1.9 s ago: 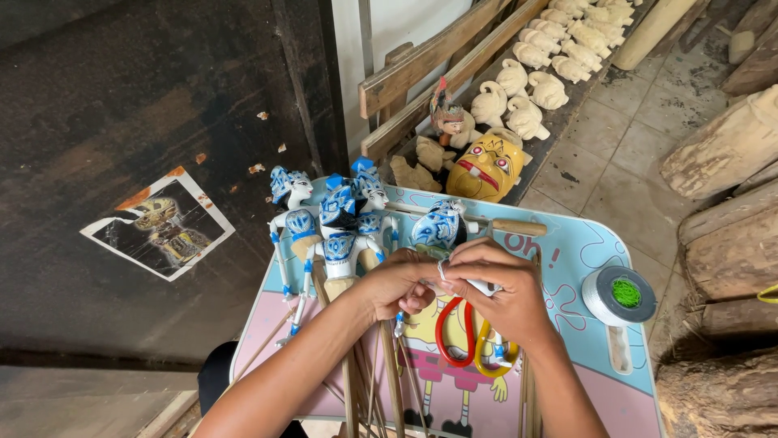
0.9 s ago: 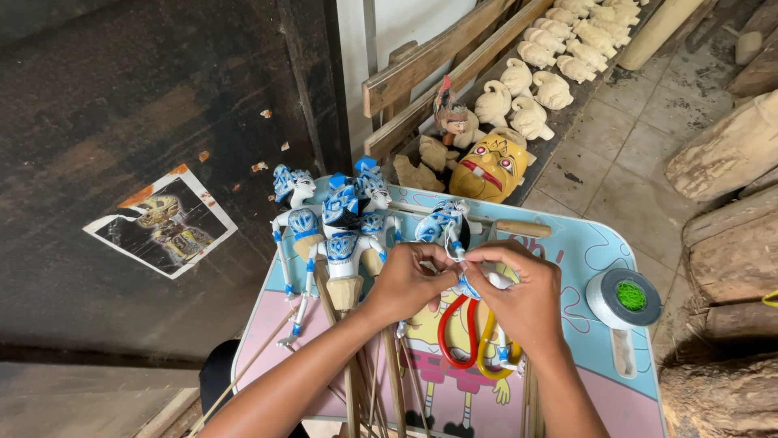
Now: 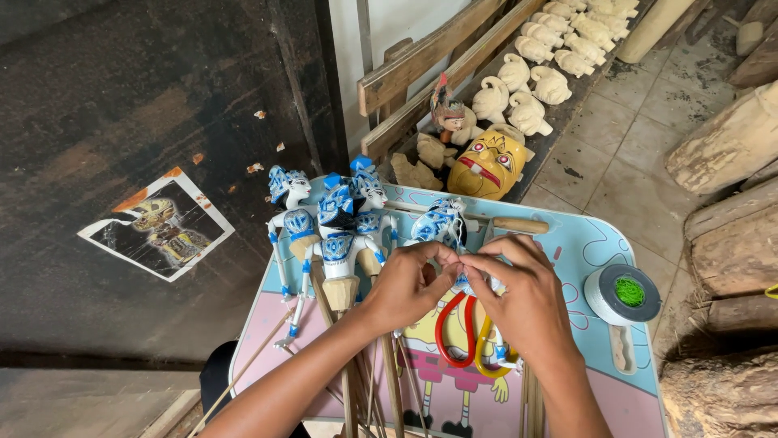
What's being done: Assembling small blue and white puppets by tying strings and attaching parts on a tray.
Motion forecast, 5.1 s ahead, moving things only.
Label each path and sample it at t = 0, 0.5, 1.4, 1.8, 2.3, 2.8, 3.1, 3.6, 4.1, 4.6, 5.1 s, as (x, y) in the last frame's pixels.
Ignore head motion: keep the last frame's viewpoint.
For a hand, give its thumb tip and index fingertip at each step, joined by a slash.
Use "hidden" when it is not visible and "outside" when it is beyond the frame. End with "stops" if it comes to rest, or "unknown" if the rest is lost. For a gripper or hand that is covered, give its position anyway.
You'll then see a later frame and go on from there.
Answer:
left hand: (460, 267)/(459, 272) (451, 259)/(452, 257) (450, 258)/(453, 258) (446, 259)/(447, 256) (446, 270)/(451, 263) (447, 261)/(449, 256) (446, 263)/(446, 257) (443, 261)/(450, 258) (449, 269)/(449, 266) (448, 264)/(450, 259) (444, 260)/(447, 253)

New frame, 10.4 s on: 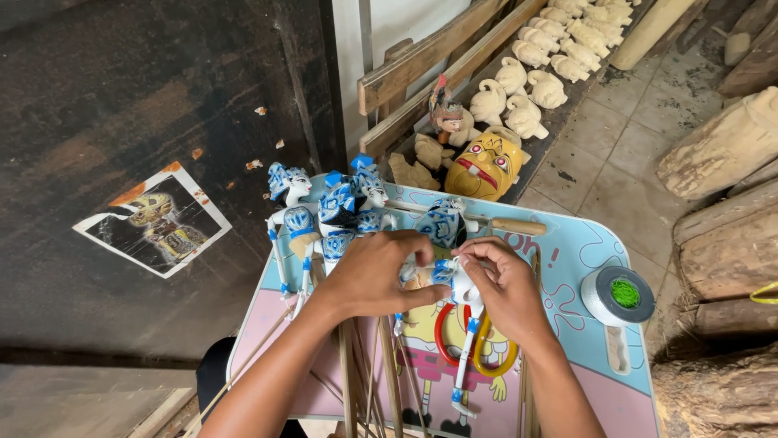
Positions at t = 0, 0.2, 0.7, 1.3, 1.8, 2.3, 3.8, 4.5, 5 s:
left hand: (441, 291)/(425, 273) (447, 289)/(442, 280) (423, 295)/(409, 308) (410, 313)/(376, 311) (436, 287)/(430, 268) (404, 244)/(402, 252) (452, 257)/(454, 263) (454, 260)/(457, 264) (448, 255)/(455, 261)

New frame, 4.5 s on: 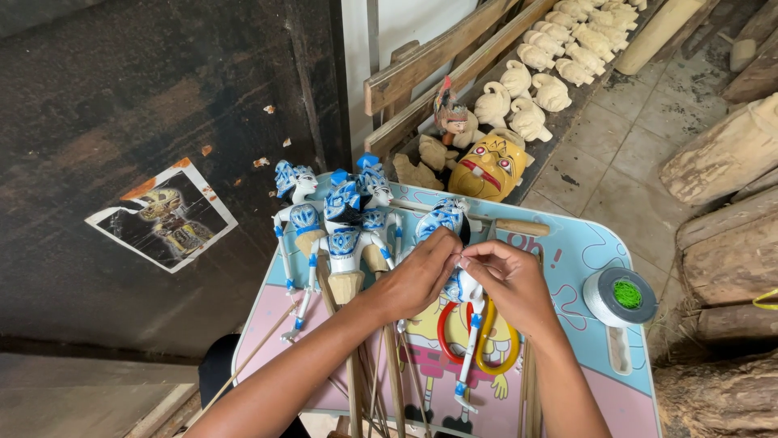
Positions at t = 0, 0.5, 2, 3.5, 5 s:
blue and white puppet torso with arms: (461, 283) (460, 284) (452, 279) stops
left hand: (458, 258)/(461, 262) (453, 253)/(459, 259) (436, 237)/(444, 244) (411, 213)/(414, 222) (428, 240)/(433, 246)
right hand: (465, 263)/(457, 254) (462, 269)/(457, 253) (460, 271)/(457, 255) (451, 258)/(454, 248) (448, 259)/(452, 251)

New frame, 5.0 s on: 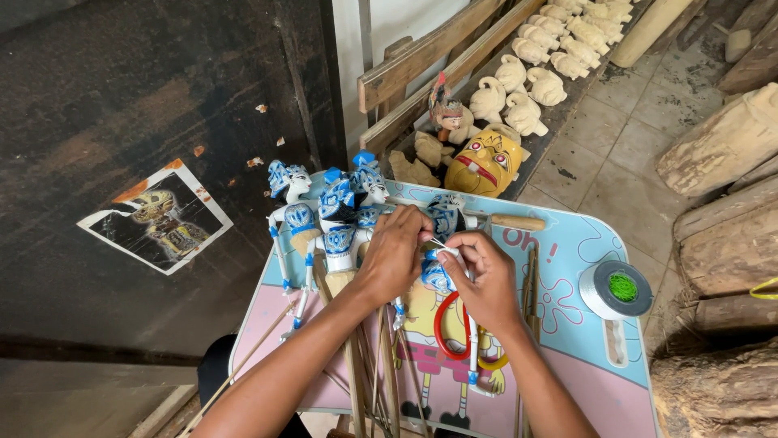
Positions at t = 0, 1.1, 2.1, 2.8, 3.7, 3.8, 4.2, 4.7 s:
scissors with red and yellow handles: (472, 316) (472, 316) (472, 316) (472, 316) (474, 303) (474, 303) (478, 307) (489, 302)
left hand: (422, 236)/(427, 242) (445, 261)/(446, 242) (437, 241)/(438, 240) (439, 232)/(438, 244) (436, 230)/(444, 236) (436, 230)/(443, 236) stops
right hand: (442, 255)/(446, 247) (454, 251)/(453, 248) (448, 251)/(448, 246) (449, 252)/(450, 248) (466, 278)/(495, 280) (463, 280)/(493, 278) (454, 283)/(487, 274) (468, 281)/(496, 282)

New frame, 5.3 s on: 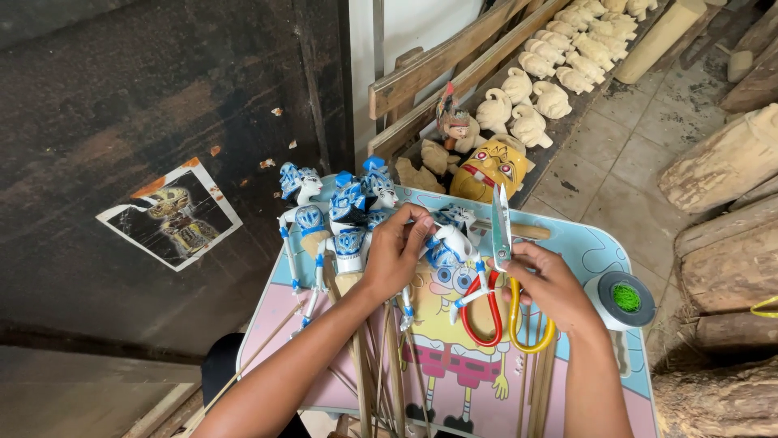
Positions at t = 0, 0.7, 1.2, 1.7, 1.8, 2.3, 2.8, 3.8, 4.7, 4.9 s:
scissors with red and yellow handles: (503, 275) (486, 281) (503, 288) (478, 287) (477, 286) (473, 284) (471, 283) (476, 281) (505, 278) (497, 279)
left hand: (426, 219)/(431, 229) (421, 214)/(425, 224) (419, 216)/(425, 223) (427, 222)/(432, 227) (429, 223)/(435, 228) (436, 229)/(442, 233) (439, 230)/(445, 239) (431, 227)/(438, 237) (442, 233)/(445, 235) (442, 232)/(445, 235)
right hand: (509, 267)/(501, 258) (507, 301)/(473, 266) (512, 253)/(464, 274) (475, 266)/(458, 262) (471, 264)/(452, 263) (459, 258)/(461, 257) (474, 260)/(465, 260) (462, 262)/(462, 254) (502, 291)/(507, 242) (494, 291)/(496, 251)

